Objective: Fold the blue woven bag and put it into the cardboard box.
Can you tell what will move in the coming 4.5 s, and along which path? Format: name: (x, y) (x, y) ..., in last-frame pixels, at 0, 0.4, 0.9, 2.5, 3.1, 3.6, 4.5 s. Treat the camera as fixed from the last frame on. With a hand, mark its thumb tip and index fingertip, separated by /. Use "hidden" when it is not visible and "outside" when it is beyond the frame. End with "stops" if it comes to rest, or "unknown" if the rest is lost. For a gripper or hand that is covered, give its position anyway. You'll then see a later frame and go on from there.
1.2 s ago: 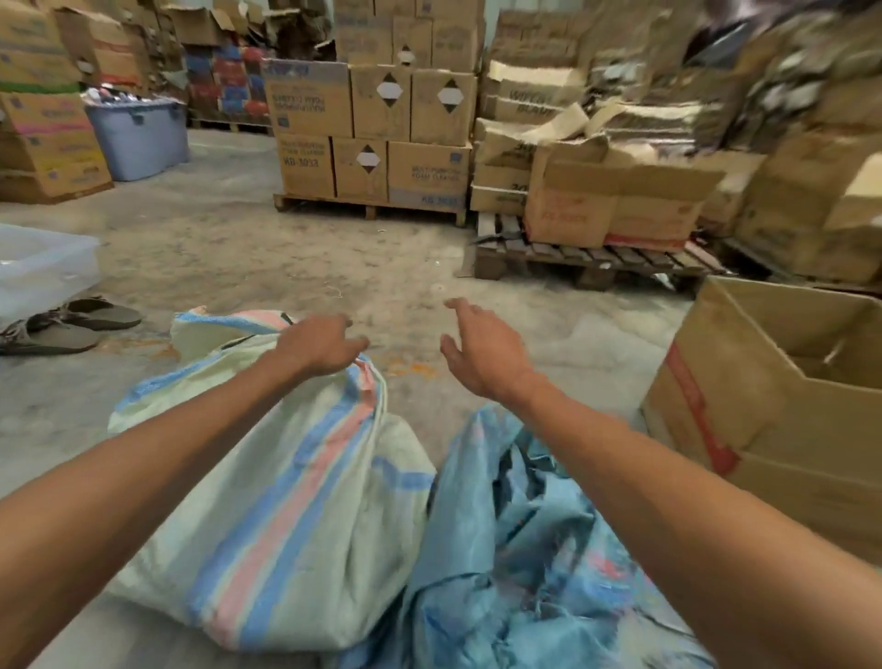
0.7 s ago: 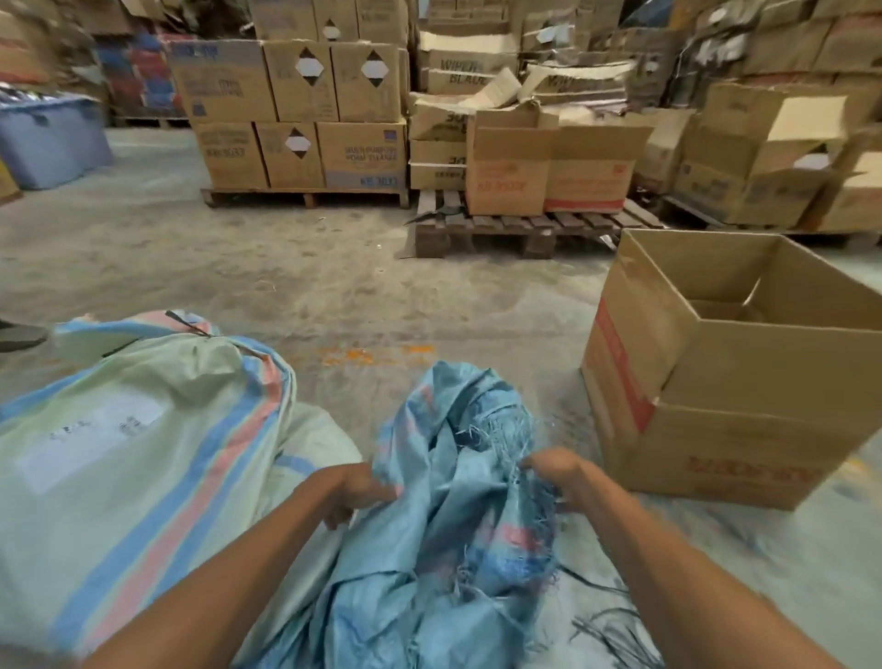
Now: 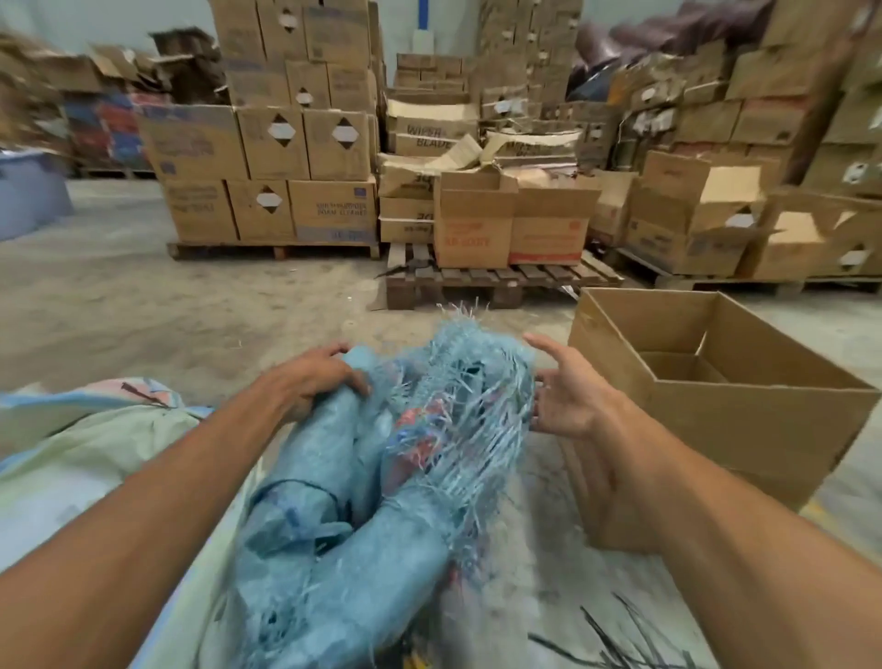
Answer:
blue woven bag: (383, 490) (410, 347) (427, 374) (502, 404) (454, 280) (483, 359) (428, 354)
left hand: (370, 399)/(373, 364) (414, 290)/(406, 231) (262, 334)/(250, 337) (482, 319)/(485, 323) (409, 223)/(443, 288) (468, 318)/(470, 365) (425, 284)/(402, 290)
right hand: (521, 336)/(496, 373) (512, 252)/(489, 280) (655, 352)/(677, 352) (503, 291)/(511, 303) (511, 270)/(508, 292) (520, 348)/(519, 350) (467, 233)/(453, 250)

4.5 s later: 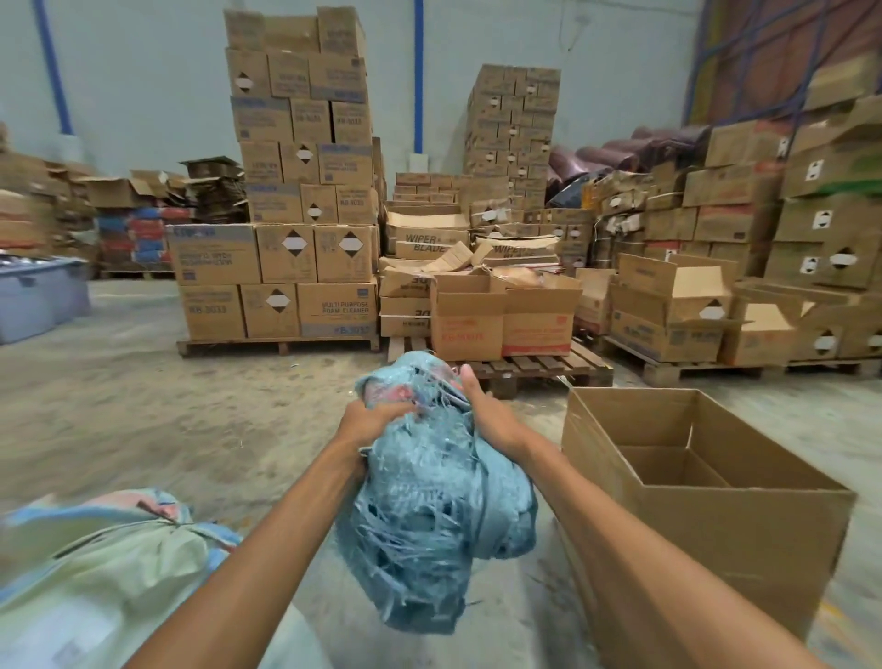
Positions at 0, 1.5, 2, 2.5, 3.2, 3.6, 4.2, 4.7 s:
blue woven bag: (430, 486) (421, 424) (434, 433) (449, 445) (610, 372) (667, 367) (655, 498) (653, 494)
left hand: (425, 407)/(405, 410) (351, 374)/(325, 412) unknown
right hand: (460, 365)/(448, 373) (568, 359)/(540, 389) unknown

